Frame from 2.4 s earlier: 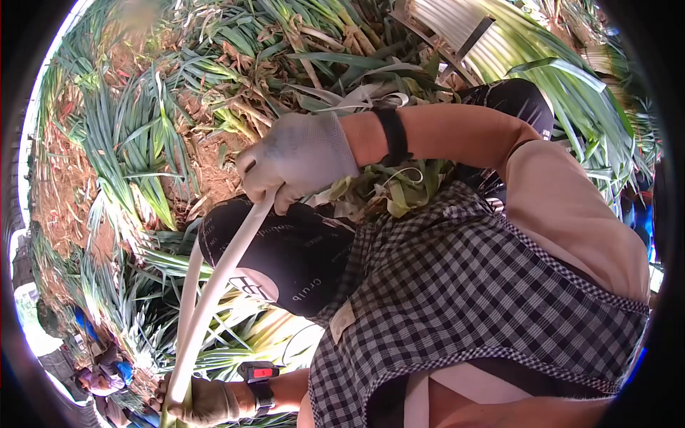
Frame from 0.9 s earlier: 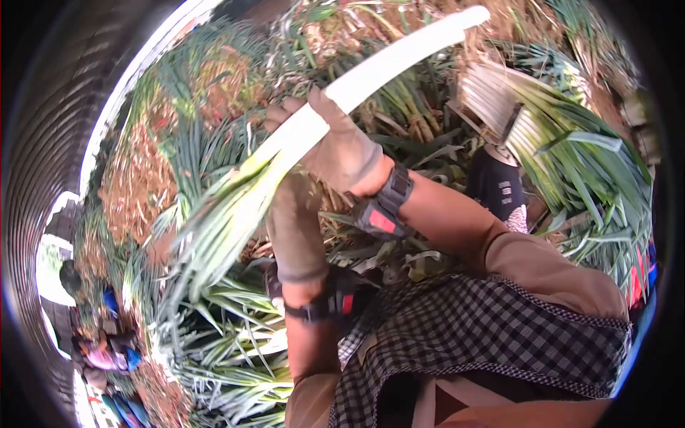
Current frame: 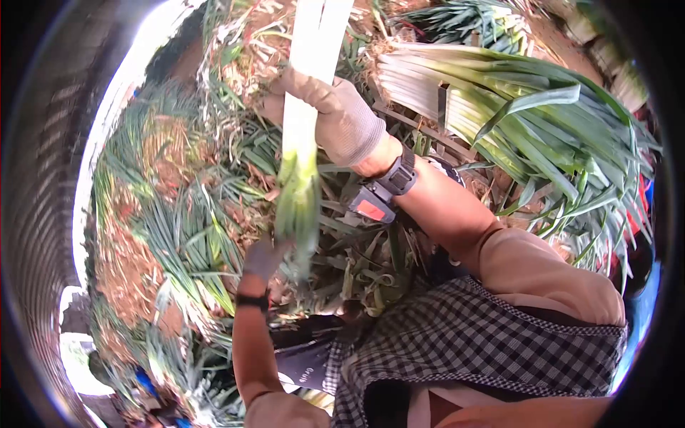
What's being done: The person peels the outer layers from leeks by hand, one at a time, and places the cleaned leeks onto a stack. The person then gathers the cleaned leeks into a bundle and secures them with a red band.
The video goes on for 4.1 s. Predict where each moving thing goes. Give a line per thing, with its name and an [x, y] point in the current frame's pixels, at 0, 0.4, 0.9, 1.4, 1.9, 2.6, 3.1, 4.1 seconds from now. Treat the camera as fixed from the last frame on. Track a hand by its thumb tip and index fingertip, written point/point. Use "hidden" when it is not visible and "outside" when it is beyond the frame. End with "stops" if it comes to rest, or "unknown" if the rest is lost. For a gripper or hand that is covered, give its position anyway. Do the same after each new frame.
pair of peeled leeks: [302, 126] [308, 127] [343, 112] [256, 178] [238, 130] [33, 155] outside [536, 23]
left hand: [293, 240]/[270, 229] [284, 207]/[281, 184] [241, 279]/[232, 278] [181, 151]/[188, 135] [234, 99]/[239, 99] unknown
right hand: [294, 85]/[277, 94] [316, 68]/[285, 86] [356, 40]/[339, 65] [236, 164]/[230, 172] [238, 197]/[233, 185] [190, 166]/[157, 111] unknown

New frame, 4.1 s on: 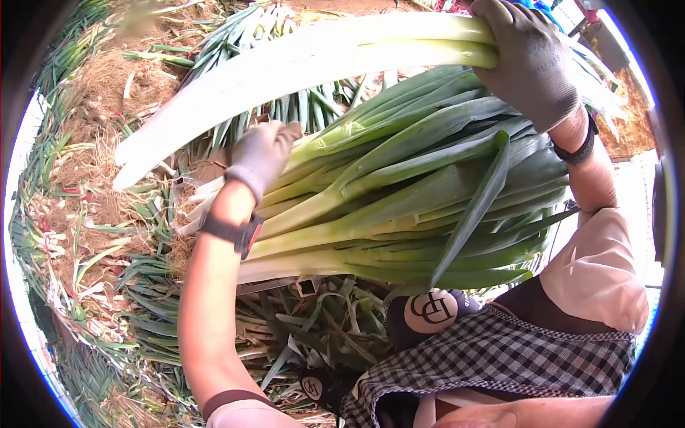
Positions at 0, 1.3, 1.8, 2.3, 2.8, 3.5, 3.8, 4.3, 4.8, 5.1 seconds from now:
pair of peeled leeks: [364, 45] [313, 146] [317, 132] [311, 138] [321, 126] [335, 132] [327, 140] [293, 181] hidden hidden
slender leek with green leaves: hidden hidden hidden hidden hidden hidden hidden hidden outside [276, 423]
left hand: [284, 128]/[279, 132] [329, 200]/[316, 178] [239, 179]/[238, 158] [232, 176]/[230, 161] [226, 170]/[220, 157] [227, 175]/[221, 157] [229, 189]/[215, 156] [213, 377]/[207, 362] outside outside
right hand: [488, 50]/[489, 24] [404, 113]/[387, 104] [375, 127]/[362, 118] [358, 128]/[358, 110] [322, 87]/[319, 88] [477, 84]/[487, 92] [468, 104]/[475, 92] [420, 83]/[401, 61] [332, 423]/[308, 409] [290, 409]/[286, 400]

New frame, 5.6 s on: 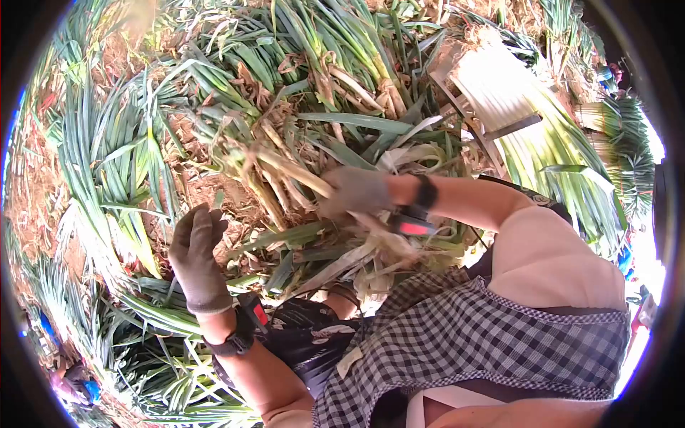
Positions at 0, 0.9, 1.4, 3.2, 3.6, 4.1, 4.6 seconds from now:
slender leek with green leaves: [284, 168] [551, 140] [516, 171] [396, 288] [433, 277] [460, 236] [460, 223]
left hand: [197, 214]/[204, 207] [406, 218]/[390, 196] [510, 170]/[470, 168] [426, 260]/[426, 256] [422, 293]/[425, 284] [467, 264]/[472, 276] [430, 285]/[426, 264]
right hand: [326, 211]/[335, 204] [535, 218]/[512, 219] [530, 237]/[519, 226] [468, 280]/[443, 302] [478, 276]/[448, 298] [474, 264]/[445, 285] [484, 242]/[465, 258]

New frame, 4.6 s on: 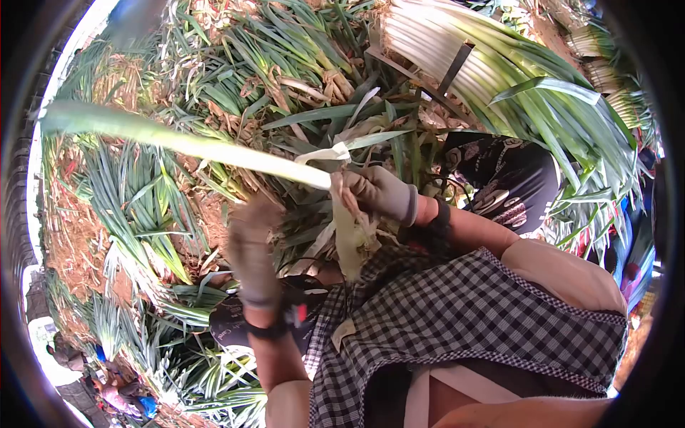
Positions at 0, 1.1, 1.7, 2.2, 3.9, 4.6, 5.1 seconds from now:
slender leek with green leaves: [219, 153] [187, 268] [187, 279] [172, 272] [173, 242] hidden hidden
thick leek with green leaves: hidden hidden hidden hidden [215, 138] [247, 133] [294, 127]
left hand: [262, 220]/[265, 203] [125, 283]/[137, 272] [127, 301]/[132, 299] [116, 281]/[123, 270] [144, 232]/[152, 223] unknown
right hand: [344, 177]/[342, 201] [363, 186]/[350, 177] [391, 261]/[402, 258] [345, 192]/[344, 178] [221, 146]/[217, 143] unknown

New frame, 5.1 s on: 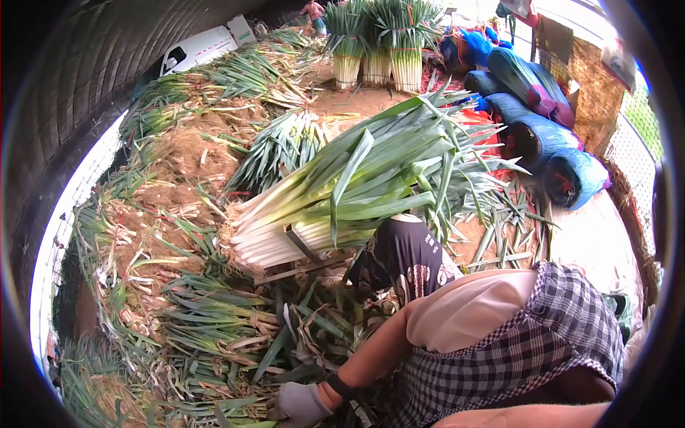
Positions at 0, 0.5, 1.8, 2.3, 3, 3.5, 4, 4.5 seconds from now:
thick leek with green leaves: [255, 424] [302, 407] [221, 358] [250, 417] [264, 421] outside outside outside
left hand: [286, 418]/[270, 418] [275, 390]/[263, 388] outside [228, 427]/[227, 421] [244, 422]/[241, 419] outside outside outside
right hand: outside/[283, 421] [329, 328]/[324, 317] [251, 356]/[254, 360] [335, 388]/[338, 390] [260, 424]/[257, 412] [320, 359]/[317, 344] outside [323, 375]/[317, 368]

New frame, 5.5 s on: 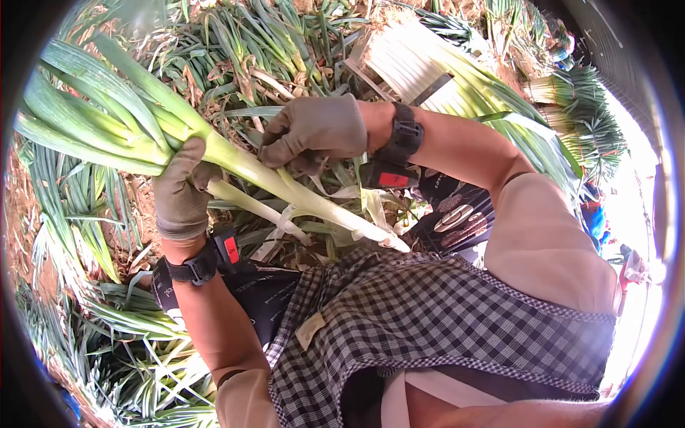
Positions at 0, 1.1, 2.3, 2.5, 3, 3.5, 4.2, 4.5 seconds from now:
slender leek with green leaves: [217, 188] [250, 201] [169, 193] [163, 200] [192, 191] [191, 200] [211, 208] [215, 211]
thick leek with green leaves: [242, 164] [250, 178] [184, 161] [180, 165] [196, 162] [195, 175] [189, 219] [194, 224]
left hand: [197, 152]/[204, 149] [225, 177]/[233, 132] [140, 147]/[143, 138] [130, 159]/[128, 154] [164, 147]/[162, 136] [155, 168]/[151, 151] [153, 213]/[151, 183] [168, 219]/[165, 197]
right hand: [265, 167]/[272, 167] [297, 203]/[303, 210] [373, 208]/[369, 203] [361, 195]/[350, 188] [241, 157]/[245, 148] [331, 118]/[329, 124] [290, 235]/[278, 227] [294, 240]/[284, 235]

